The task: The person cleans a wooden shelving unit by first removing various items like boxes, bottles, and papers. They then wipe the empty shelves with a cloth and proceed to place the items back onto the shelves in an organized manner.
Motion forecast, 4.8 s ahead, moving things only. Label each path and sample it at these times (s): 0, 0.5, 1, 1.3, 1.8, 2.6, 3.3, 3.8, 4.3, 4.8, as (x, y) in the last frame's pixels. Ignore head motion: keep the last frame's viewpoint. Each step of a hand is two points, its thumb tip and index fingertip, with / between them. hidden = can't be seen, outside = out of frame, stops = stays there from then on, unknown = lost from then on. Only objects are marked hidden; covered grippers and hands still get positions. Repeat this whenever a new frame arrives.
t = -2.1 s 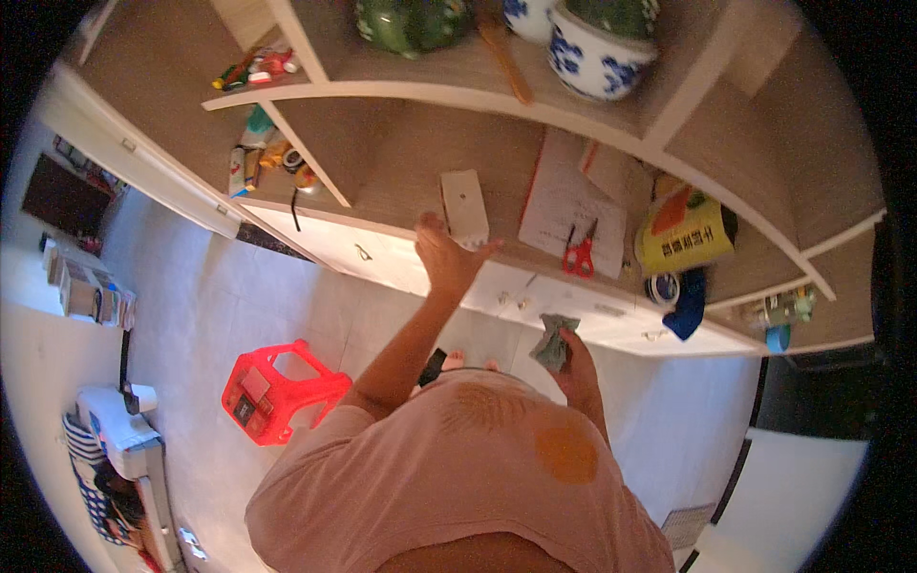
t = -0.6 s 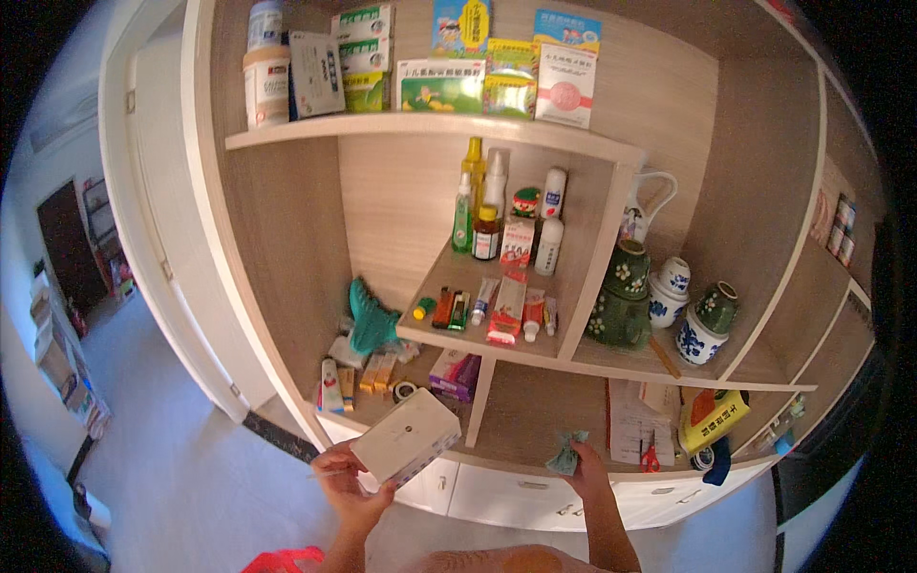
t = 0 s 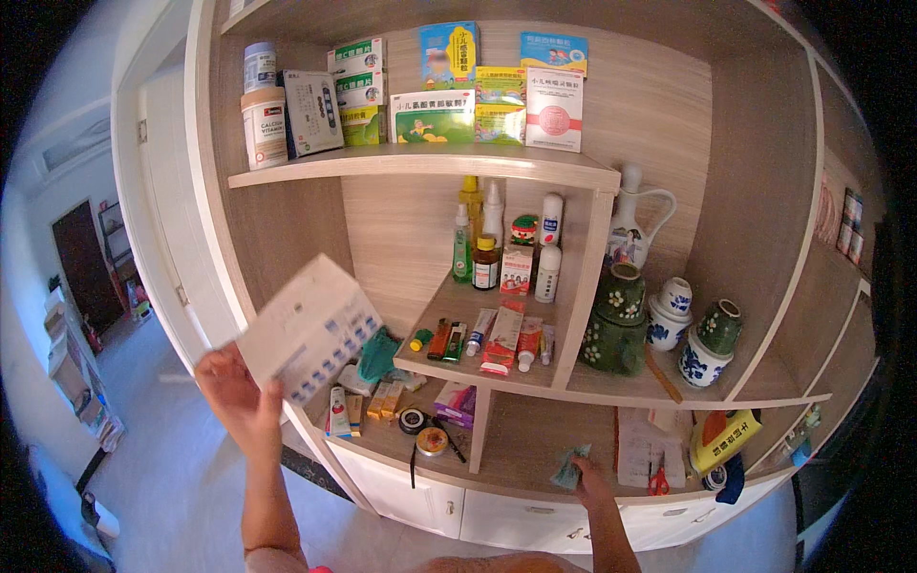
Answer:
white medicine box with blue dots: (311, 332) (360, 119) (443, 125) (450, 122) (449, 118) (504, 59) (444, 129) stops
thin white plastic stick: hidden hidden (358, 57) (404, 98) (429, 141) (377, 191) (382, 207) (384, 206) (390, 203) (380, 202)
left hand: (274, 379)/(223, 354) (342, 118)/(280, 102) (401, 107)/(392, 104) (401, 121)/(398, 107) (423, 158)/(438, 146) (364, 202)/(362, 157) (371, 213)/(365, 156) stops
right hand: (574, 455)/(570, 451) (562, 475)/(564, 456) (575, 486)/(580, 471) (575, 495)/(581, 483) (643, 226)/(636, 208) (537, 59)/(547, 70) (463, 125)/(478, 132) (456, 129)/(484, 103) (398, 120)/(439, 111) (445, 132)/(463, 96)

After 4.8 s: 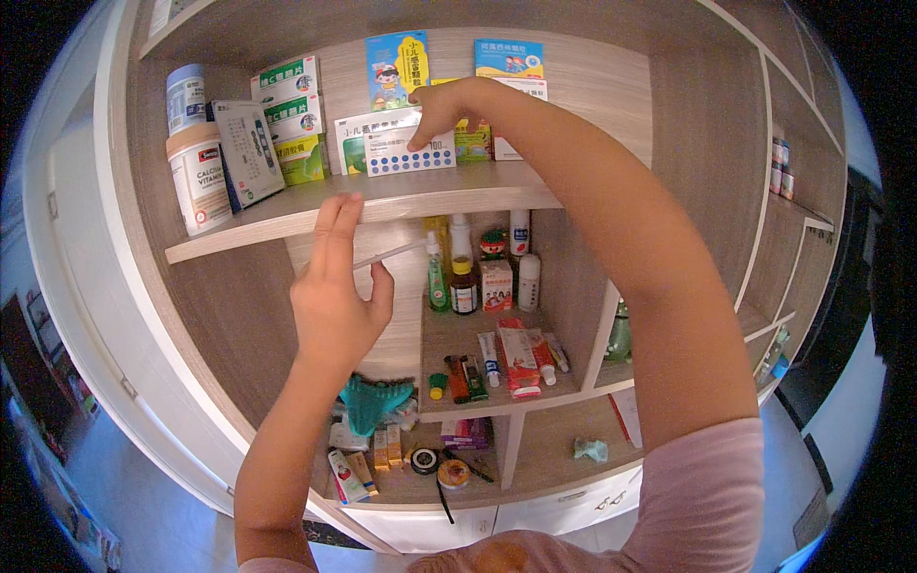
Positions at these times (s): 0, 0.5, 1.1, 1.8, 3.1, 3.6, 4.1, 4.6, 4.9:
white medicine box with blue dots: (410, 149) (405, 151) (534, 143) (530, 141) hidden hidden hidden hidden hidden
thin white plastic stick: (387, 254) (388, 253) (383, 253) hidden (610, 489) hidden hidden hidden hidden
yellow medicine pouch: (711, 382) (711, 382) (711, 382) hidden (713, 373) (730, 415) (669, 501) (609, 522) (617, 530)
left hand: (370, 263)/(358, 197) (370, 264)/(359, 199) (368, 263)/(356, 195) (353, 258)/(345, 194) (616, 491)/(621, 489) (640, 477)/(640, 479) (609, 501)/(608, 495) (544, 552)/(552, 560) outside/(557, 572)
right hand: (412, 154)/(416, 111) (432, 149)/(436, 122) (558, 140)/(554, 114) (560, 136)/(563, 110) (707, 391)/(711, 388) (730, 449)/(725, 451) (700, 487)/(689, 469) (639, 512)/(630, 507) (629, 519)/(619, 517)

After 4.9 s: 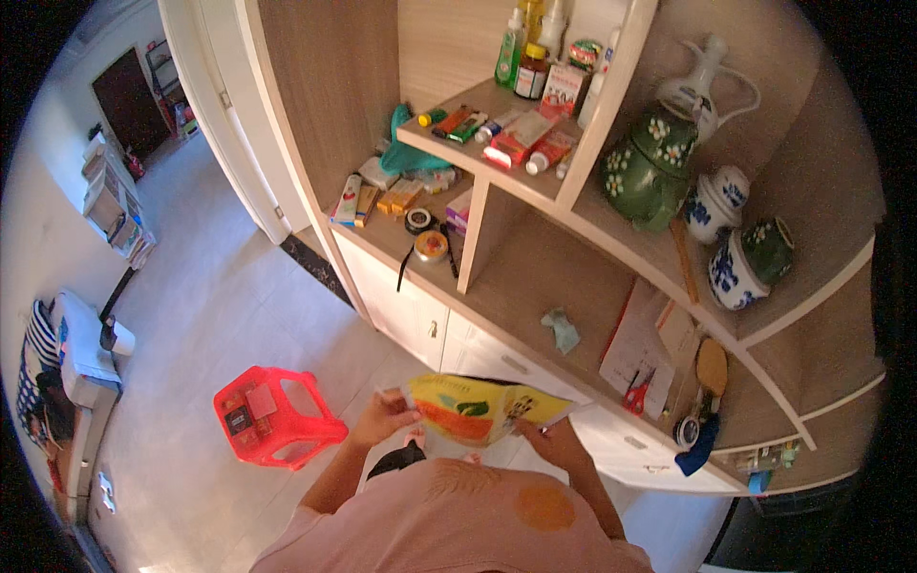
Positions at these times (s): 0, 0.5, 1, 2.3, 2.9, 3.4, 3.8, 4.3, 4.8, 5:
thin white plastic stick: hidden hidden hidden (353, 274) hidden hidden hidden hidden outside outside
yellow medicine pouch: (484, 408) (412, 345) (360, 294) (377, 292) (365, 243) (359, 40) (350, 22) outside outside outside
left hand: (415, 405)/(420, 405) (360, 344)/(368, 344) (325, 310)/(333, 294) (329, 274)/(335, 269) (318, 251)/(324, 226) (323, 74)/(332, 70) (323, 56)/(331, 53) outside outside outside
right hand: (516, 422)/(515, 412) (440, 373)/(445, 377) (395, 321)/(409, 342) (395, 327)/(403, 315) (403, 340)/(413, 316) (423, 352)/(424, 336) (463, 381)/(466, 370) (450, 360)/(450, 351) (454, 374)/(452, 358) (460, 383)/(456, 364)

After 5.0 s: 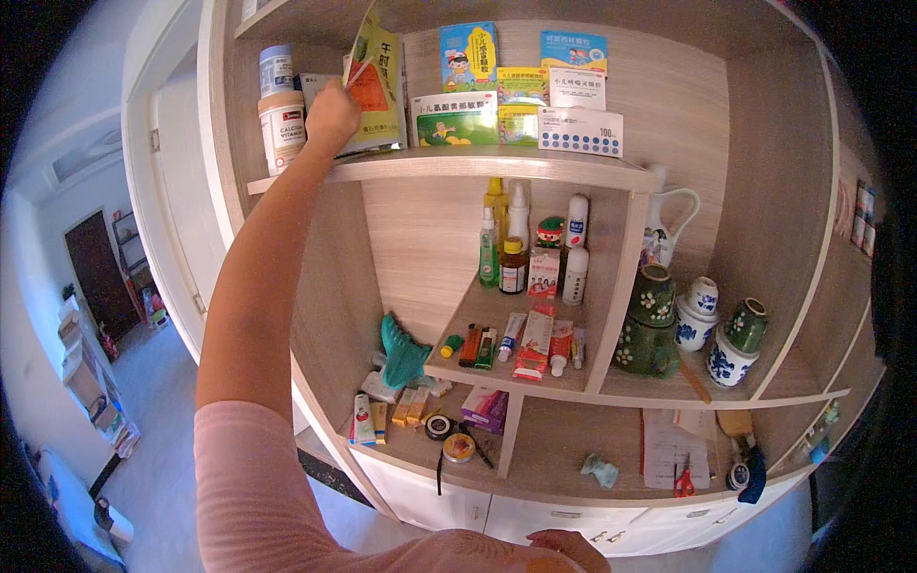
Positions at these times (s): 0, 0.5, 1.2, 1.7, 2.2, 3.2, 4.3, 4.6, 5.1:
thin white plastic stick: (357, 76) (373, 78) (393, 80) hidden hidden (394, 444) hidden hidden hidden
yellow medicine pouch: (372, 86) (391, 91) (395, 87) (343, 85) hidden hidden hidden hidden hidden
red-handled scissors: (683, 480) (683, 480) (683, 480) (683, 480) (683, 480) (683, 480) (683, 480) (680, 479) (687, 455)
left hand: (350, 94)/(344, 93) (374, 102)/(366, 94) (384, 113)/(370, 116) (341, 138)/(341, 132) (454, 475)/(466, 466) (400, 453)/(395, 442) (438, 480)/(437, 480) (504, 532)/(503, 531) (606, 524)/(604, 526)
right hand: (550, 550)/(542, 538) (542, 544)/(532, 534) (513, 539)/(508, 530) (503, 550)/(500, 543) (478, 504)/(469, 500) (472, 548)/(471, 545) (675, 497)/(677, 499) (677, 482)/(687, 482) (686, 462)/(689, 462)

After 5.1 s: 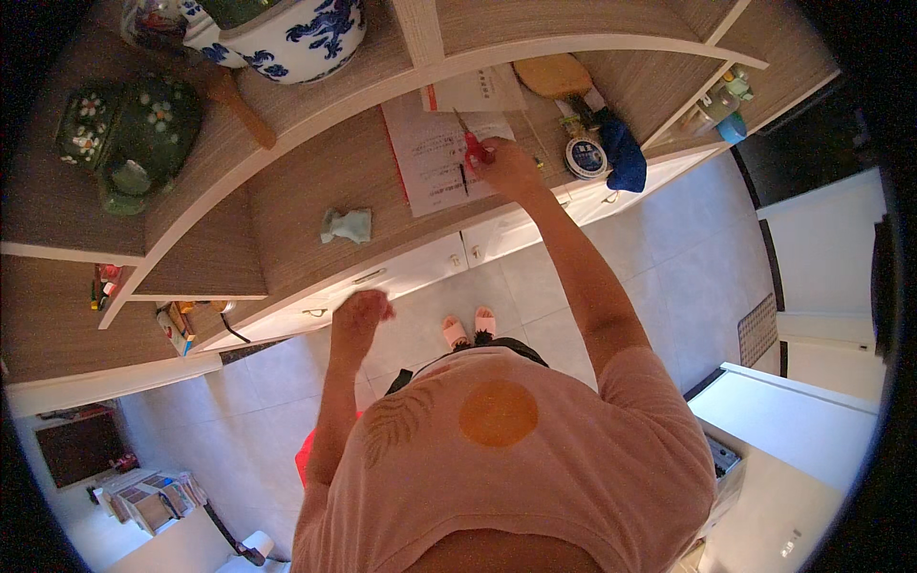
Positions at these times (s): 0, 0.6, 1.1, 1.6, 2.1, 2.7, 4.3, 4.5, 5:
red-handled scissors: (473, 148) (496, 165) (495, 165) (506, 174) (497, 173) (533, 162) (492, 143) stops
stack of papers with booklet and pen: (444, 143) (450, 140) (452, 146) (458, 143) (462, 129) (414, 160) (329, 281) (368, 272) (565, 273)
clear plastic cup: hidden hidden hidden hidden hidden hidden (434, 114) (529, 175) (673, 258)
left hand: (384, 296)/(387, 296) (404, 147)/(412, 153) (403, 86)/(396, 88) (396, 155)/(395, 163) (414, 138)/(422, 142) (366, 185)/(376, 180) (301, 335)/(301, 305) (324, 313)/(330, 273) (478, 295)/(482, 254)
right hand: (475, 158)/(486, 154) (492, 174)/(506, 170) (495, 180)/(502, 170) (502, 184)/(511, 183) (492, 180)/(506, 184) (529, 169)/(530, 164) (446, 109)/(448, 107) (560, 170)/(551, 168) (693, 259)/(683, 248)

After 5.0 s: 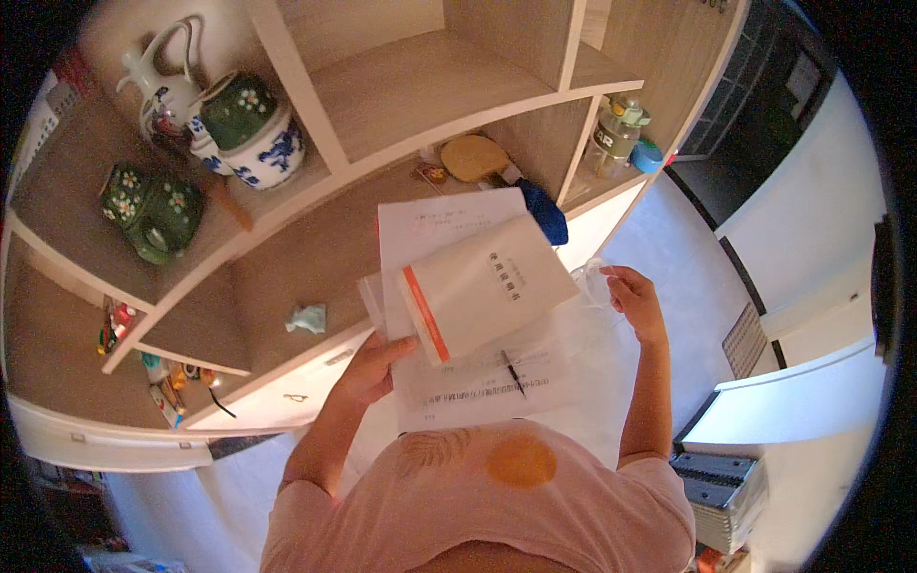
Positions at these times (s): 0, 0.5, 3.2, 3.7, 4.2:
stack of papers with booklet and pen: (473, 308) (559, 235) hidden hidden (408, 127)
dark blue cloth: (545, 212) hidden (544, 217) (545, 213) (588, 295)
left hand: (412, 342)/(417, 314) (439, 267)/(443, 246) unknown
right hand: (611, 278)/(601, 273) (654, 261)/(645, 254) (527, 199)/(538, 199) (559, 206)/(560, 208) (598, 260)/(594, 259)

